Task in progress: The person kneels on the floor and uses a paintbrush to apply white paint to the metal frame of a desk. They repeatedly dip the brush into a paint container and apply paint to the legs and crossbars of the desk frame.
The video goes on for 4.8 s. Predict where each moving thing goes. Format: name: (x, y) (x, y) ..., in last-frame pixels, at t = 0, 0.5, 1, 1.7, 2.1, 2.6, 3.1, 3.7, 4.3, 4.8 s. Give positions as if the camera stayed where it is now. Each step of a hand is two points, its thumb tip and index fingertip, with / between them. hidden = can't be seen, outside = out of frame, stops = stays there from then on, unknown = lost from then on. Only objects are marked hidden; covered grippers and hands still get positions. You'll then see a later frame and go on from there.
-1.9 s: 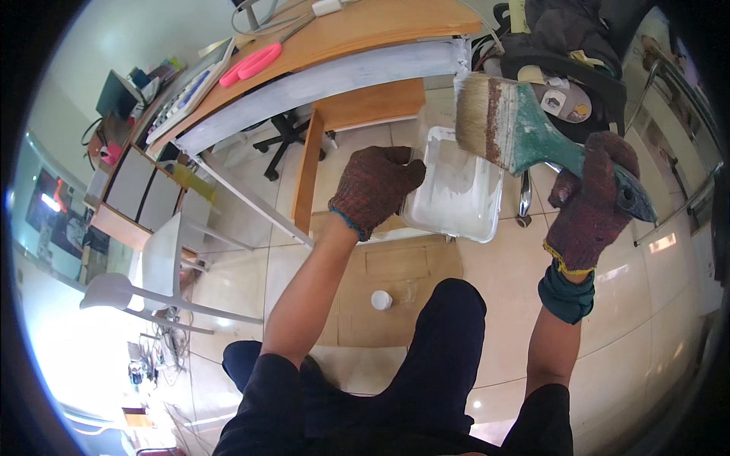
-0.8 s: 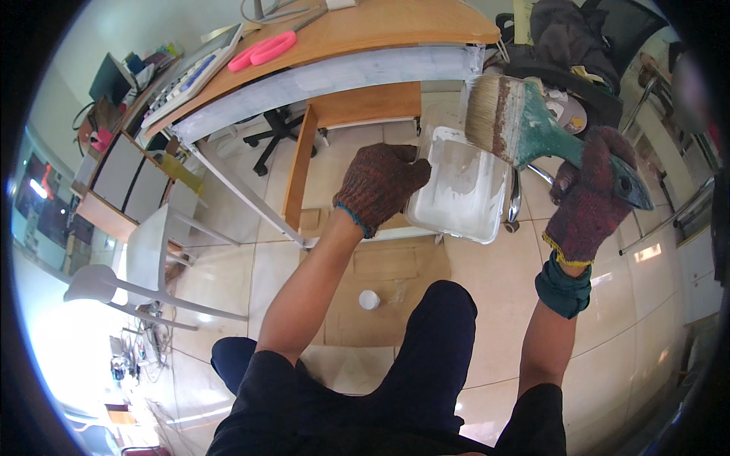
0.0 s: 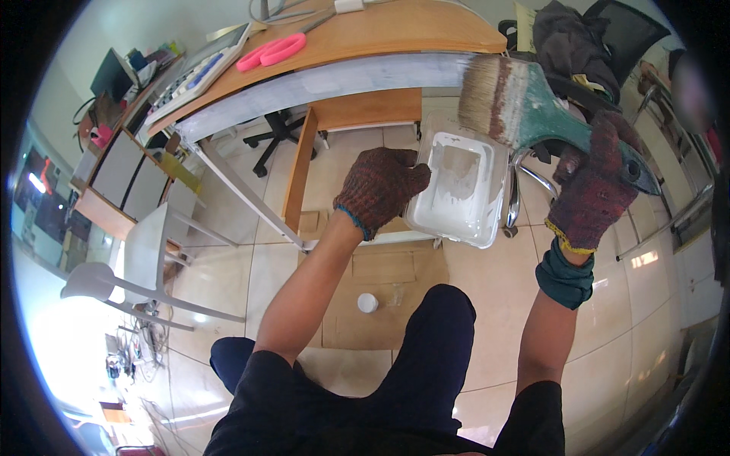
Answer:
wide paintbrush with green handle: (541, 115) (540, 115) (544, 127) (537, 130) (535, 134) (540, 149) (535, 144) (553, 201) (552, 150) (547, 103)
clear plastic container of white paint: (459, 186) (458, 187) (457, 187) (459, 194) (457, 194) (458, 194) (458, 191) (422, 212) stops
left hand: (429, 168)/(410, 181) (428, 168)/(411, 183) (425, 175)/(409, 183) (431, 178)/(412, 189) (428, 179)/(410, 185) (428, 177)/(415, 185) (429, 173)/(417, 190) (400, 201)/(390, 202) (403, 204)/(395, 202) (400, 201)/(391, 191)
right hand: (598, 124)/(603, 114) (580, 143)/(593, 123) (593, 147)/(603, 140) (589, 159)/(597, 146) (592, 168)/(597, 158) (561, 175)/(577, 164) (561, 179)/(581, 166) (597, 229)/(598, 218) (592, 156)/(584, 151) (582, 112)/(582, 95)

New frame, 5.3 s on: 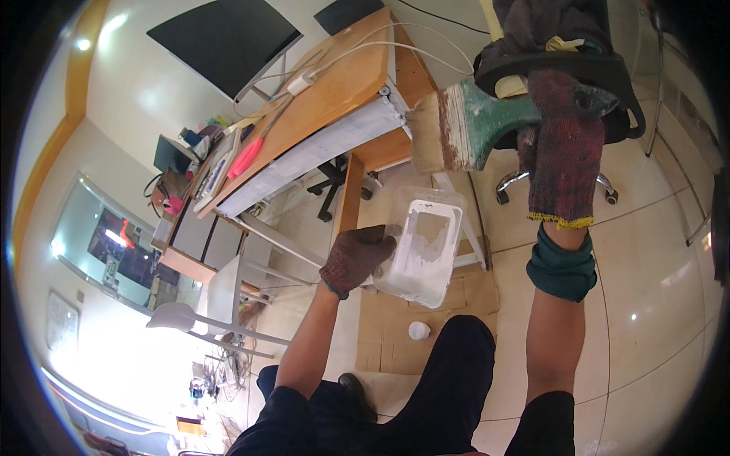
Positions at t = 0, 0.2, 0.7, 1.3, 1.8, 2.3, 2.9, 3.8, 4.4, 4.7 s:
wide paintbrush with green handle: (485, 122) (491, 138) (489, 139) (493, 137) (500, 169) (487, 185) (478, 171) (514, 175) (454, 243) (420, 279)
clear plastic container of white paint: (421, 246) (421, 248) (421, 248) (418, 248) (418, 250) (416, 255) (418, 259) (405, 258) (394, 287) (390, 292)
left hand: (393, 242)/(388, 242) (395, 242)/(390, 239) (394, 243)/(391, 240) (391, 244)/(389, 236) (390, 245)/(390, 241) (390, 247)/(389, 255) (389, 256)/(389, 256) (380, 248)/(384, 247) (378, 271)/(381, 267) (378, 269)/(386, 262)
right hand: (536, 109)/(539, 83) (544, 115)/(537, 101) (542, 128)/(538, 120) (552, 126)/(547, 120) (561, 160)/(552, 152) (536, 190)/(542, 176) (539, 182)/(545, 173) (551, 228)/(569, 210) (464, 299)/(472, 280) (417, 307)/(424, 282)

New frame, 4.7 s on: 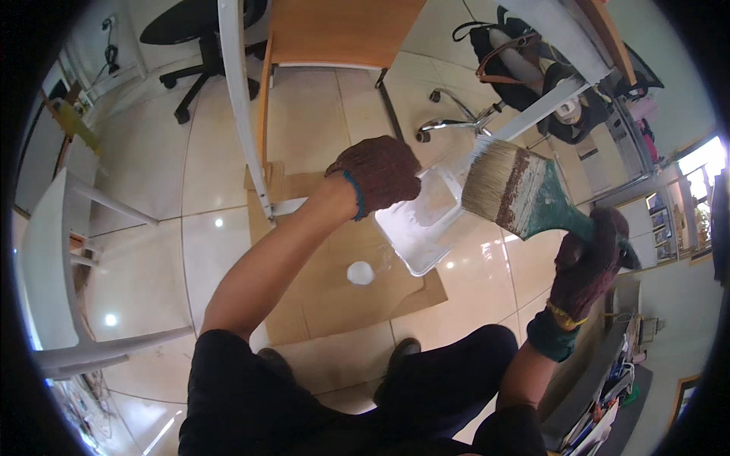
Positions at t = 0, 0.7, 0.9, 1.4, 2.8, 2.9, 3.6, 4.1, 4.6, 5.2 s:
wide paintbrush with green handle: (545, 204) (469, 225) (463, 227) (456, 223) (494, 213) (496, 211) (509, 209) (516, 209) (501, 207) (423, 242)
clear plastic container of white paint: (424, 219) (398, 231) (398, 227) (406, 223) (410, 193) (410, 192) (411, 189) (408, 189) (394, 189) (393, 168)
left hand: (412, 185)/(400, 176) (404, 194)/(390, 186) (407, 193)/(393, 184) (409, 189)/(392, 187) (386, 172)/(370, 173) (386, 171)/(370, 171) (387, 168)/(370, 168) (380, 170)/(370, 165) (369, 165)/(358, 162) (371, 153)/(356, 154)
right hand: (585, 229)/(596, 209) (517, 172)/(507, 158) (500, 156)/(495, 174) (485, 153)/(487, 174) (538, 178)/(528, 175) (538, 182)/(529, 174) (546, 193)/(542, 168) (555, 192)/(550, 169) (552, 190)/(557, 174) (445, 300)/(439, 265)

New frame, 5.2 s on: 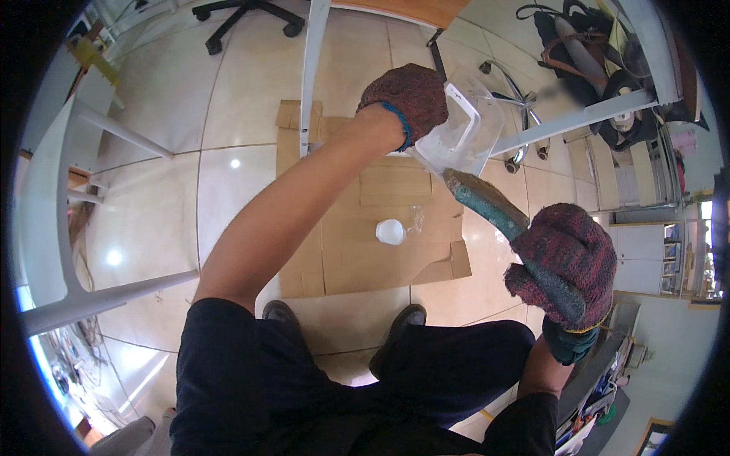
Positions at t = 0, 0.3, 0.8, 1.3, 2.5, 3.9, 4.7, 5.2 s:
wide paintbrush with green handle: (502, 217) (529, 226) (592, 202) (638, 192) (654, 152) (652, 143) (650, 136) (647, 141)
clear plastic container of white paint: (459, 131) (461, 128) (492, 137) (568, 119) (589, 94) (520, 135) (515, 138) (509, 141)
left hand: (439, 110)/(420, 108) (433, 105)/(414, 105) (469, 107)/(451, 105) (546, 91)/(527, 89) (571, 61)/(557, 52) (491, 111)/(481, 111) (487, 111)/(470, 113) (472, 118)/(467, 117)
right hand: (510, 285)/(520, 246) (530, 288)/(554, 250) (650, 225)/(648, 215) (676, 238)/(672, 233) (683, 209)/(678, 200) (667, 178)/(673, 180) (668, 183)/(669, 185) (664, 184)/(670, 190)

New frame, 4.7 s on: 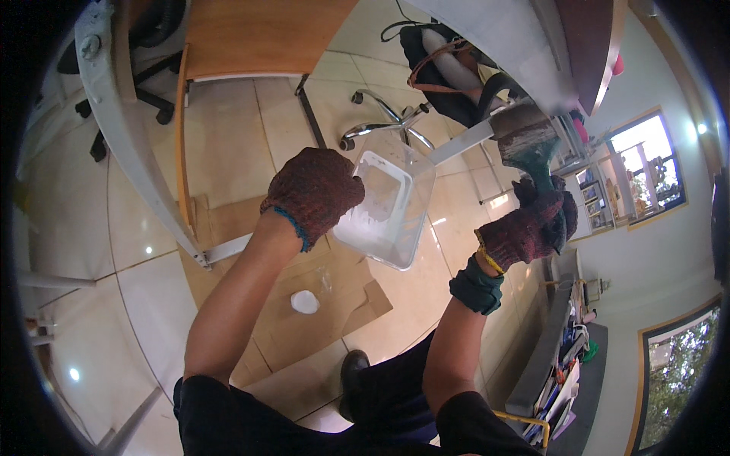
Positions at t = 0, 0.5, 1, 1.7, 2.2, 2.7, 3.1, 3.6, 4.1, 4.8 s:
wide paintbrush with green handle: (532, 153) (529, 156) (530, 162) (517, 213) (447, 249) (388, 286) (388, 269) (427, 250) (437, 229) (439, 246)
clear plastic container of white paint: (384, 203) (380, 203) (378, 201) (362, 214) (321, 247) (322, 278) (322, 266) (290, 222) (327, 236) (331, 230)
left hand: (350, 188)/(335, 191) (338, 194)/(334, 192) (337, 192)/(332, 192) (333, 194)/(317, 192) (299, 227)/(285, 219) (319, 260)/(302, 248) (316, 246)/(306, 228) (259, 206)/(269, 191) (298, 219)/(283, 208) (306, 212)/(282, 209)
right hand: (558, 197)/(561, 192) (555, 197)/(563, 195) (553, 201)/(560, 197) (567, 251)/(561, 238) (527, 230)/(511, 211) (434, 229)/(416, 216) (439, 220)/(423, 205) (524, 214)/(495, 194) (499, 204)/(488, 191) (498, 207)/(483, 201)

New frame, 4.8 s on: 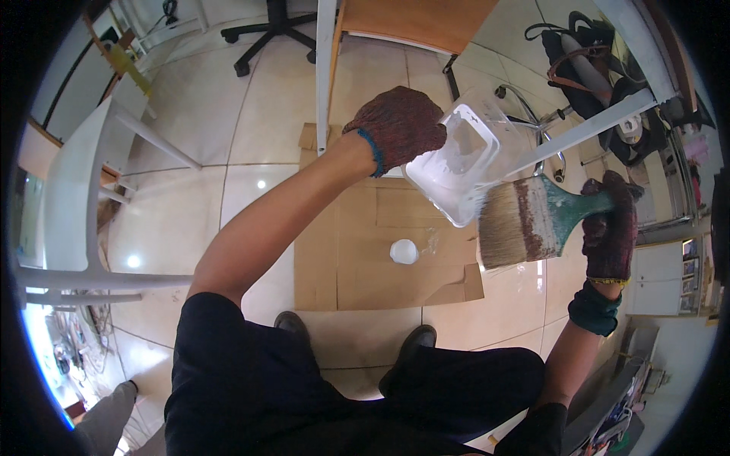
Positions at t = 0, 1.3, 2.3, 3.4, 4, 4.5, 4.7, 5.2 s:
wide paintbrush with green handle: (555, 213) (544, 205) (562, 192) (616, 31) (614, 21) (618, 19) outside (646, 62)
clear plastic container of white paint: (459, 162) (447, 143) (428, 113) (423, 39) (424, 51) (419, 53) (418, 65) (424, 59)
left hand: (441, 134)/(418, 130) (419, 125)/(405, 125) (384, 87)/(384, 86) (365, 6)/(354, 9) (367, 19)/(350, 23) (365, 21)/(343, 34) (357, 29)/(340, 34) (374, 33)/(358, 33)
right hand: (617, 182)/(604, 177) (616, 201)/(616, 193) (646, 205)/(643, 186) unknown

